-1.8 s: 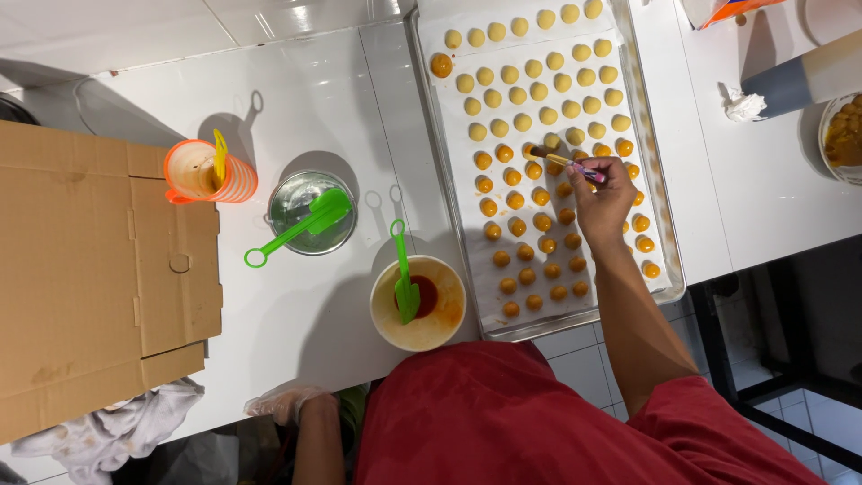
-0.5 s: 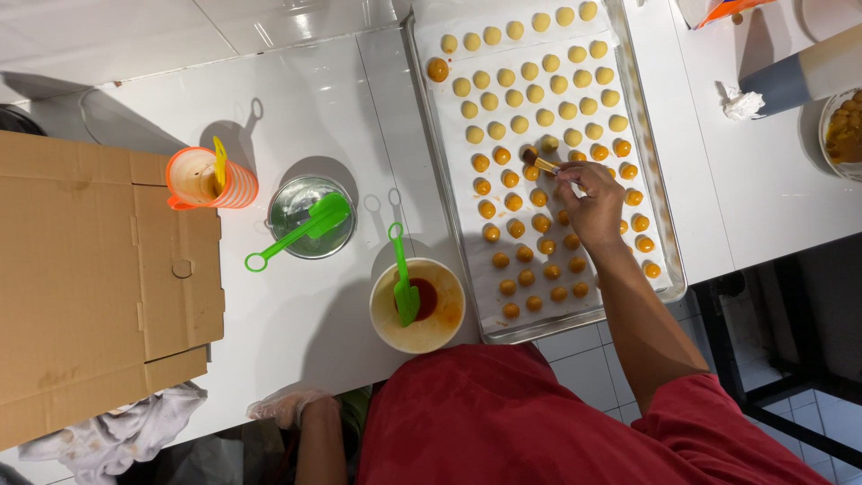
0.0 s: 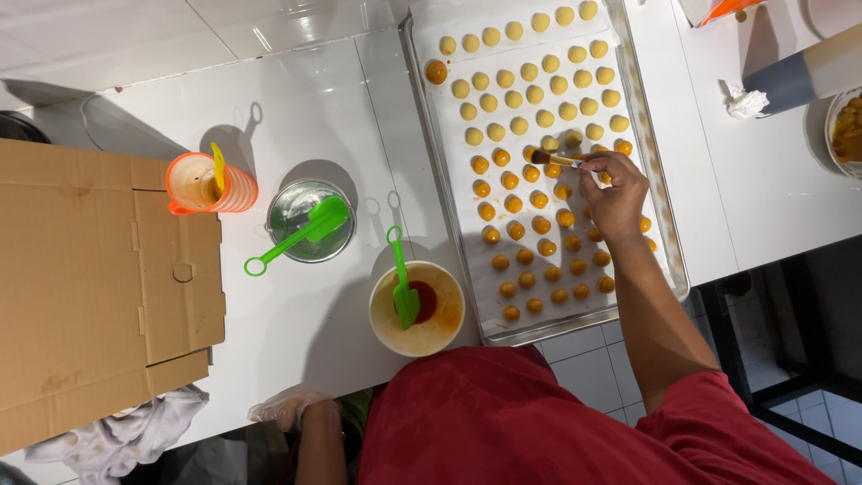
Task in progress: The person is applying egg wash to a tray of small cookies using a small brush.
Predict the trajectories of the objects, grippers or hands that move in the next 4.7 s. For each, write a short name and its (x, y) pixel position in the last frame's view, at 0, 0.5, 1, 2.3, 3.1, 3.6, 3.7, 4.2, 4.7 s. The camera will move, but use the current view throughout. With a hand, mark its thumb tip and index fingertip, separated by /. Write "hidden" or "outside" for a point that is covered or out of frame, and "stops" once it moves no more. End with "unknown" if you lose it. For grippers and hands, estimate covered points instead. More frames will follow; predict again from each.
small brush with pink handle: (571, 163) (578, 166) (558, 163) (550, 168) (565, 137) (560, 137) (558, 137) (510, 258) (463, 317)
left hand: (322, 429)/(275, 413) (323, 424)/(280, 412) (324, 421)/(277, 410) (318, 416)/(274, 409) (318, 414)/(276, 408) (320, 418)/(276, 410) (322, 416)/(276, 409) (293, 397)/(278, 404) (282, 412)/(302, 397)
right hand: (580, 170)/(581, 168) (583, 168)/(592, 169) (555, 160)/(559, 165) (549, 175)/(556, 174) (563, 132)/(575, 130) (557, 130)/(568, 130) (556, 132)/(567, 129) (525, 258)/(524, 251) (470, 318)/(464, 318)

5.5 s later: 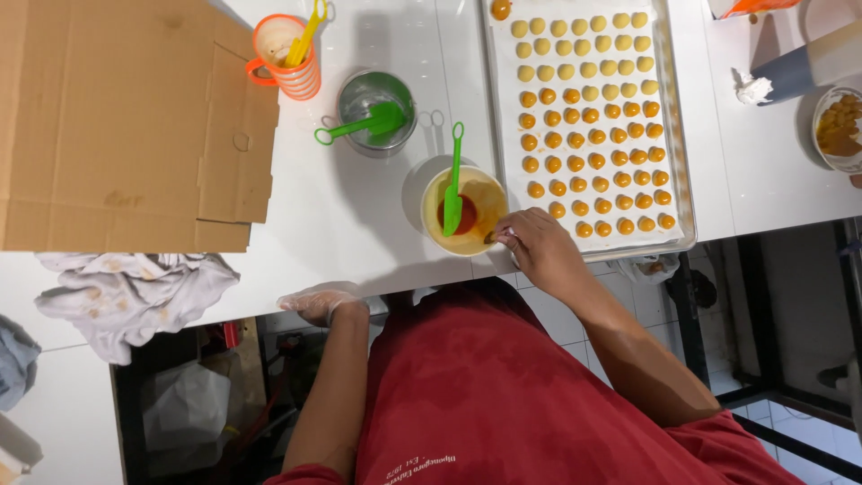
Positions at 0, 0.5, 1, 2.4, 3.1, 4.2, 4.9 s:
small brush with pink handle: (501, 234) (661, 137) (619, 71) (625, 95) (651, 97) (620, 101) (635, 99)
left hand: (289, 314)/(300, 305) (286, 294)/(306, 319) (277, 314)/(299, 327) stops
right hand: (501, 234)/(499, 234) (674, 132)/(686, 127) (616, 70)/(635, 51) (630, 96)/(649, 89) (652, 94)/(672, 92) (621, 106)/(634, 99) (643, 102)/(657, 94)

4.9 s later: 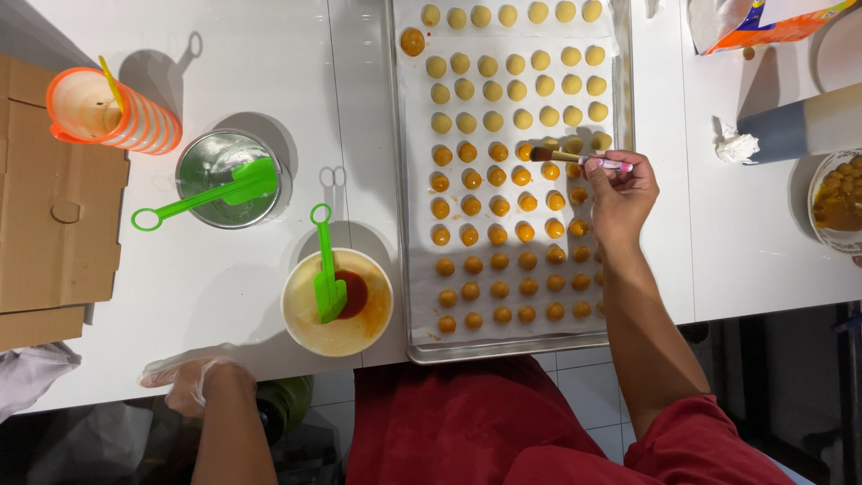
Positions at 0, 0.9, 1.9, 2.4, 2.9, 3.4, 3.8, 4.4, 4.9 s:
small brush with pink handle: (580, 159) (562, 177) (557, 188) (579, 157) (563, 150) (548, 159) (553, 167) (545, 142) (539, 126)
left hand: (142, 386)/(191, 385) (143, 385)/(189, 387) (143, 385)/(188, 386) (143, 385)/(193, 381) (143, 385)/(190, 384) (142, 384)/(199, 378) (142, 385)/(195, 381) (143, 385)/(196, 380) (149, 382)/(207, 374)
right hand: (590, 163)/(607, 157) (560, 180)/(575, 189) (558, 196)/(572, 197) (579, 156)/(596, 156) (564, 149)/(575, 147) (552, 165)/(560, 157) (560, 173)/(564, 162) (546, 142)/(555, 124) (540, 119)/(552, 102)

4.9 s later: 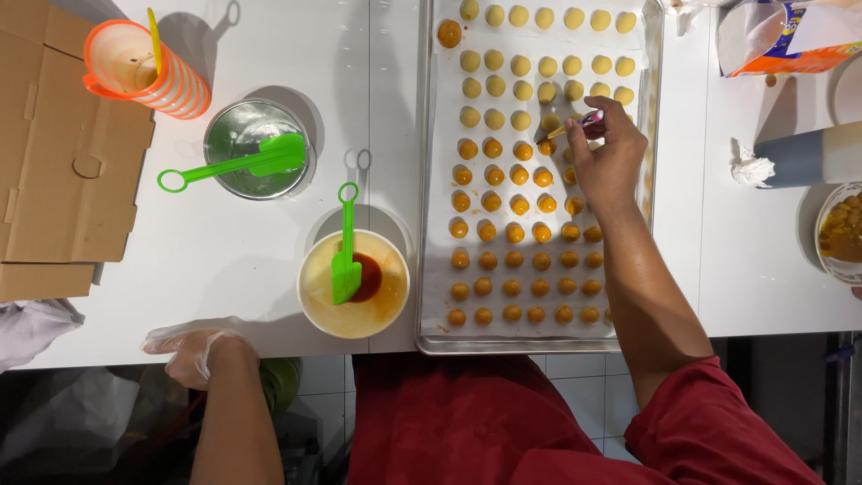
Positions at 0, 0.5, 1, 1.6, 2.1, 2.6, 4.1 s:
small brush with pink handle: (568, 127) (566, 118) (494, 232) (416, 280) (406, 304) (609, 204) (617, 147)
left hand: (148, 350)/(206, 347) (146, 352)/(197, 351) (163, 343)/(204, 350) (167, 338)/(206, 345) (169, 340)/(203, 349) (149, 351)/(190, 351) (143, 348)/(191, 351)
right hand: (570, 120)/(583, 103) (566, 109)/(581, 94) (509, 202)/(518, 194) (416, 279)/(418, 280) (408, 305)/(413, 306) (614, 206)/(638, 198) (621, 142)/(637, 142)

